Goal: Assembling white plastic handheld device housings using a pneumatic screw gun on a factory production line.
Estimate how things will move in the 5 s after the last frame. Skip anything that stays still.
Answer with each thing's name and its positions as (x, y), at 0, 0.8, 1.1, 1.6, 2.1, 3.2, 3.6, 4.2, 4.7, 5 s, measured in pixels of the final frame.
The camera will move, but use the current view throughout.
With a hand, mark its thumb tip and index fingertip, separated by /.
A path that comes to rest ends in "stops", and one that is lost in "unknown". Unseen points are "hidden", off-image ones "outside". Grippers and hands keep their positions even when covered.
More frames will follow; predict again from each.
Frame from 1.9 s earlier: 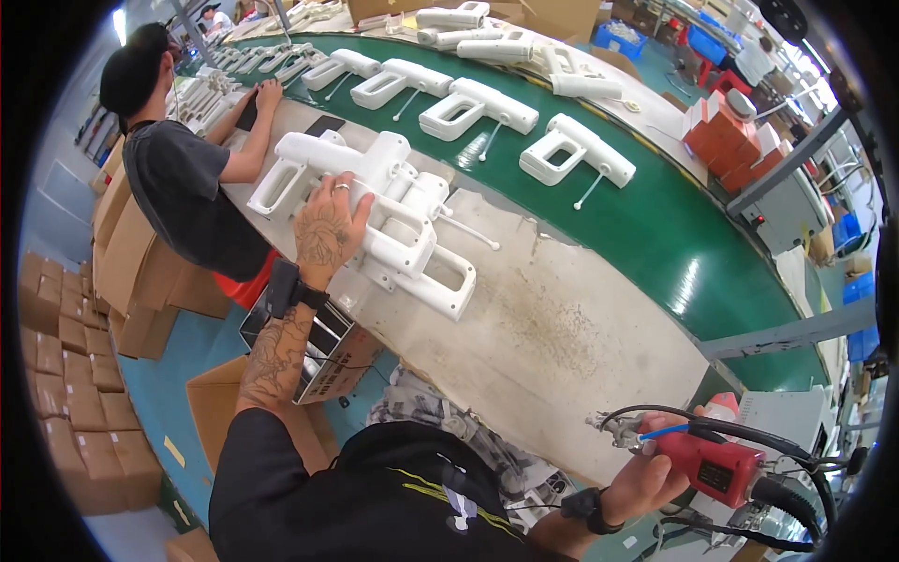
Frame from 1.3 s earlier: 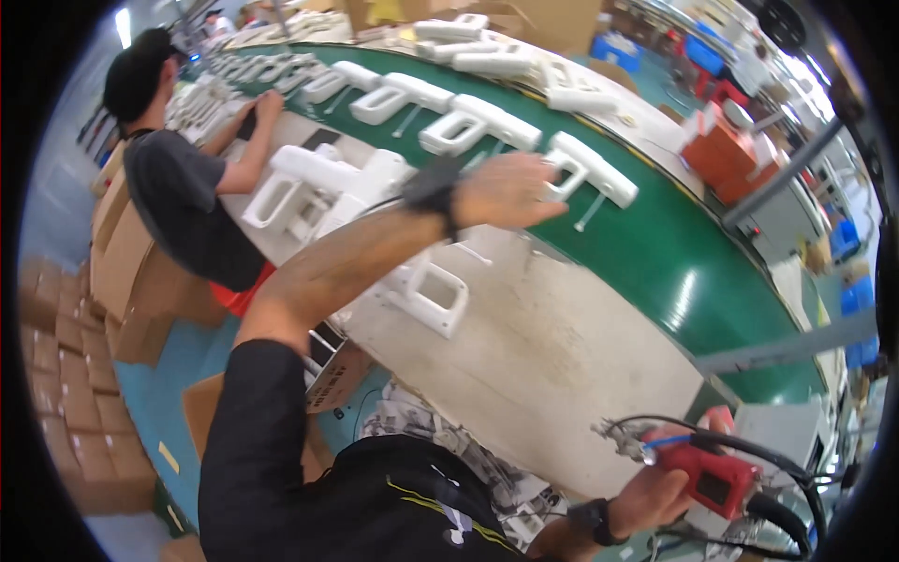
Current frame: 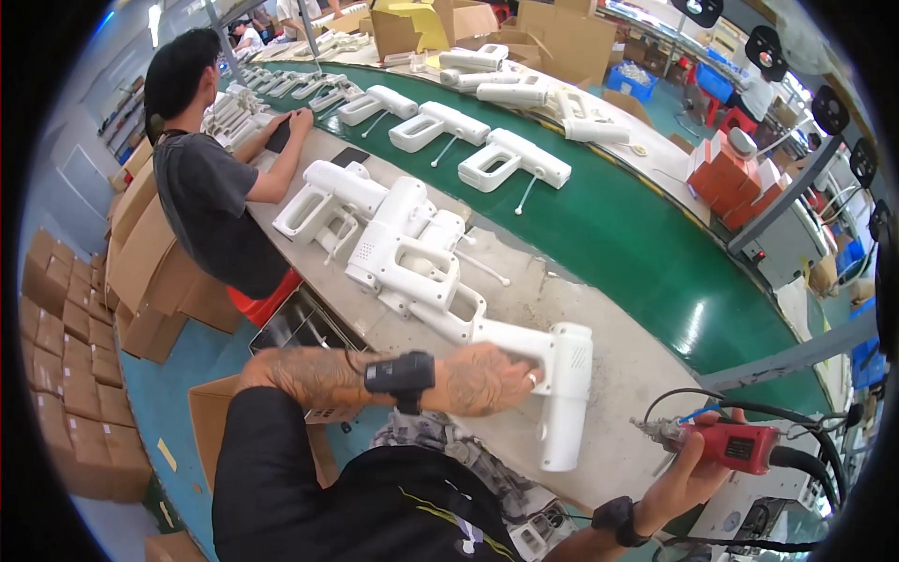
red pneumatic screw gun: (723, 444) (733, 439) (727, 421) (736, 418) (741, 430) (695, 430) stops
white plastic gun-shaped housing: (551, 372) (529, 407) (546, 428) (538, 384) (540, 396) (513, 502) (532, 546) (533, 557) (525, 529) (510, 557)
left hand: (512, 388)/(523, 373) (584, 429)/(570, 401) (574, 424)/(559, 386) (560, 364)/(522, 344) (544, 403)/(523, 360) (479, 512)/(502, 478) (496, 554)/(519, 525) outside/(514, 541) (497, 538)/(515, 522) (487, 537)/(498, 531)
right hand: (699, 433)/(739, 412) (713, 426)/(748, 407) (692, 412)/(735, 392) (699, 409)/(736, 388) (710, 416)/(750, 400) outside/(537, 553) (471, 554)/(502, 560) (487, 549)/outside (486, 532)/(524, 542) (477, 553)/outside

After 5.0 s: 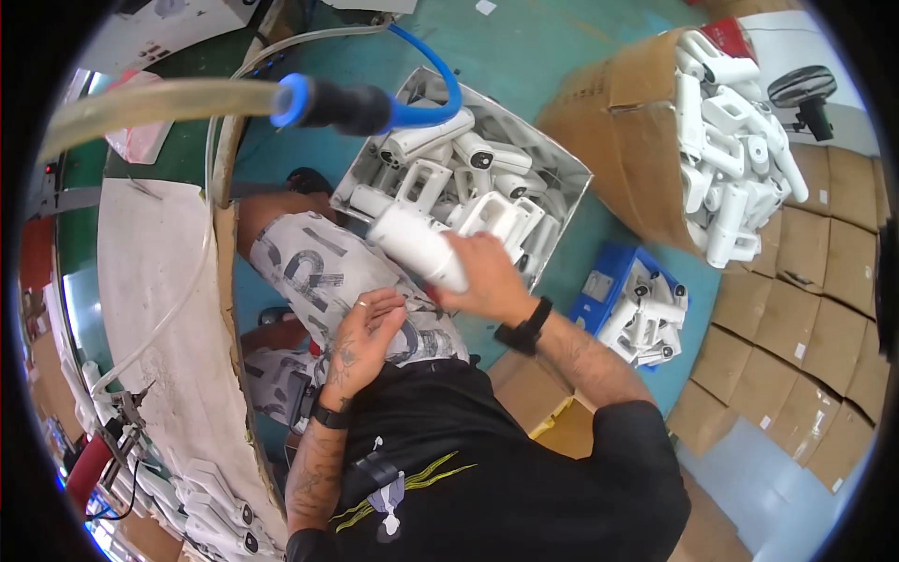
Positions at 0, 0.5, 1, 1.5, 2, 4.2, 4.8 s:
white plastic gun-shaped housing: (433, 246) (489, 201) (475, 191) stops
white plastic gun-shaped housing: (123, 440) (123, 440) (123, 440) (123, 440) (107, 360) (332, 464) (271, 314)
left hand: (399, 314)/(392, 293) (389, 319)/(387, 302) (377, 376)/(363, 348) (156, 500)/(163, 485) (114, 364)/(119, 363) (314, 479)/(287, 446) (295, 366)/(270, 342)
right hand: (447, 290)/(448, 236) (500, 230)/(493, 195) (475, 223)/(478, 180) (387, 276)/(375, 237) (385, 357)/(362, 319) (342, 447)/(313, 410) (316, 443)/(296, 404)

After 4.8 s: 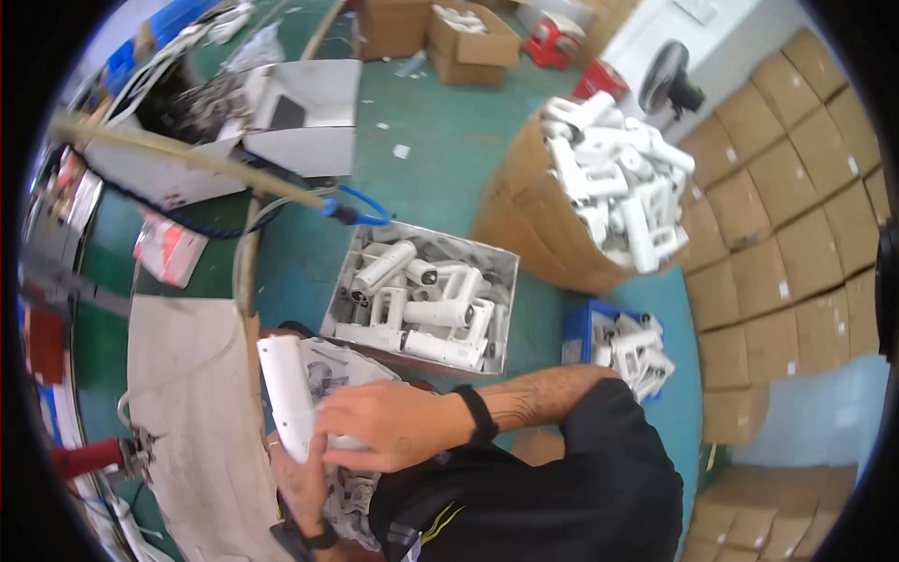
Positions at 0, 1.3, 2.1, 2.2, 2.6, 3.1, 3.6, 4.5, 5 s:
white plastic gun-shaped housing: (295, 399) (390, 319) hidden hidden hidden hidden hidden hidden hidden
left hand: (320, 436)/(295, 428) (379, 411)/(378, 403) (275, 520)/(268, 519) (272, 521)/(267, 521) (266, 505)/(266, 508) (262, 544)/(264, 523) (426, 550)/(439, 522) (512, 473)/(512, 467) (545, 459)/(549, 454)
right hand: (345, 474)/(325, 442) (414, 344)/(389, 308) (355, 359)/(340, 344) (347, 372)/(332, 359) (268, 478)/(260, 476) (261, 474)/(264, 457) outside outside outside

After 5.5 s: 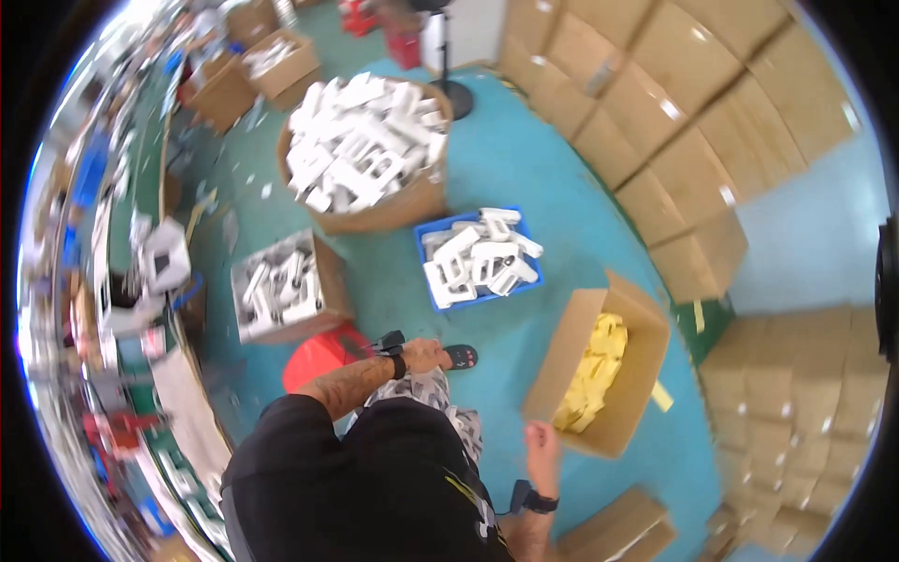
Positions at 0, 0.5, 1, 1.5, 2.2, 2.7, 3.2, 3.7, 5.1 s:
white plastic gun-shaped housing: (191, 492) (191, 492) (191, 492) (191, 492) (172, 461) (177, 448) (179, 465) (231, 457) (240, 431)
left hand: (444, 357)/(438, 356) (406, 422)/(404, 423) (371, 464)/(378, 466) (403, 473)/(412, 470) (197, 514)/(200, 515) (219, 508)/(223, 502) (214, 510)/(223, 504) (223, 454)/(250, 455) (257, 433)/(263, 431)
right hand: (528, 430)/(528, 427) outside/(437, 498) (100, 500)/(76, 465) (139, 511)/(134, 505) (194, 467)/(186, 459) (197, 459)/(185, 449) (203, 463)/(192, 457) (258, 421)/(243, 434) (257, 445)/(240, 430)

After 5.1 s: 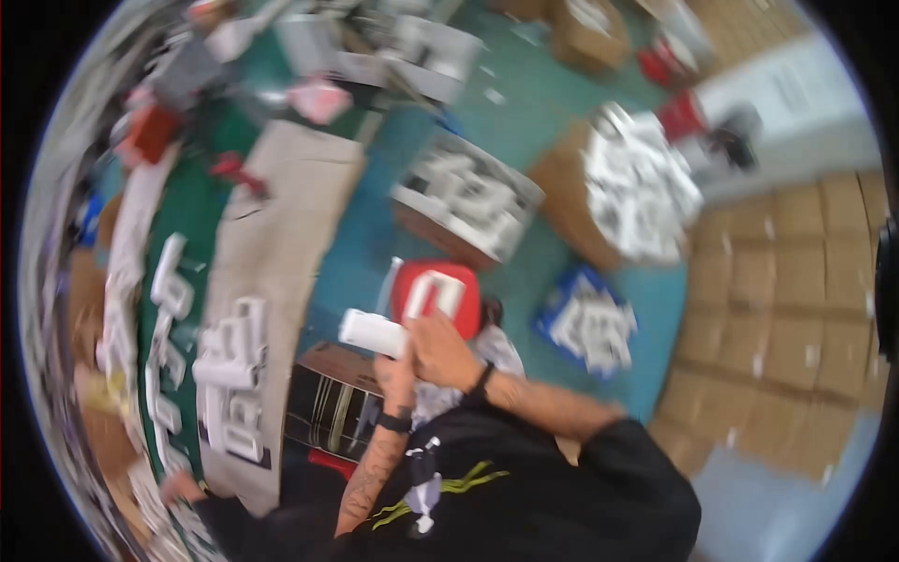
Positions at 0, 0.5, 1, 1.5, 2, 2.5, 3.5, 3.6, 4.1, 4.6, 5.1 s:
white plastic gun-shaped housing: (398, 323) (507, 264) (495, 238) (502, 240) stops
white plastic gun-shaped housing: (171, 277) (171, 277) (171, 277) (171, 277) (194, 245) (187, 333) (241, 339) (247, 332) (267, 325) (379, 307) (503, 247)
left hand: (409, 338)/(404, 335) (453, 368)/(453, 371) (487, 379)/(486, 384) (236, 332)/(247, 336) (194, 254)/(201, 257) (198, 343)/(204, 341) (295, 367)/(263, 366) (295, 361)/(260, 359) (184, 314)/(195, 320) (398, 330)/(395, 329) (516, 262)/(505, 269)
right hand: (411, 358)/(410, 330) (505, 290)/(508, 265) (489, 259)/(496, 238) (508, 271)/(516, 252) (482, 357)/(483, 342) (243, 316)/(240, 311) (220, 326)/(227, 343) (234, 320)/(239, 333) (288, 355)/(284, 318) (398, 352)/(390, 298) (512, 279)/(514, 242)

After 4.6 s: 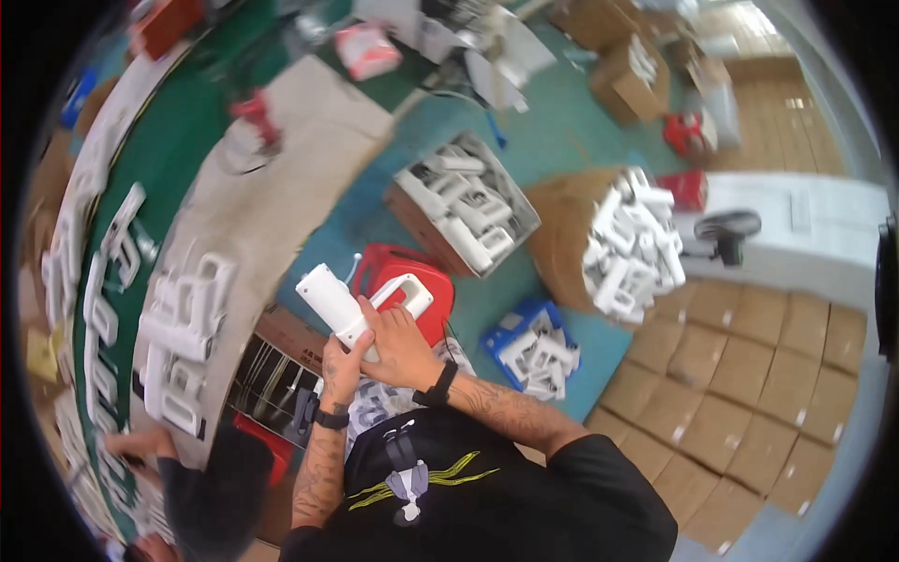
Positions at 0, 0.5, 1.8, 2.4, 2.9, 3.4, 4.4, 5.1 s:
white plastic gun-shaped housing: (354, 303) (492, 260) (477, 197) (508, 204) (508, 204) hidden hidden hidden
left hand: (368, 333)/(363, 326) (497, 281)/(482, 282) (416, 387)/(413, 389) (422, 396)/(416, 394) (436, 441)/(427, 442) (449, 466)/(445, 464) (425, 532)/(426, 528) outside
right hand: (364, 356)/(369, 298) (488, 297)/(501, 260) (482, 208)/(491, 194) (501, 286)/(505, 278) (474, 402)/(473, 389) (482, 417)/(480, 406) outside outside

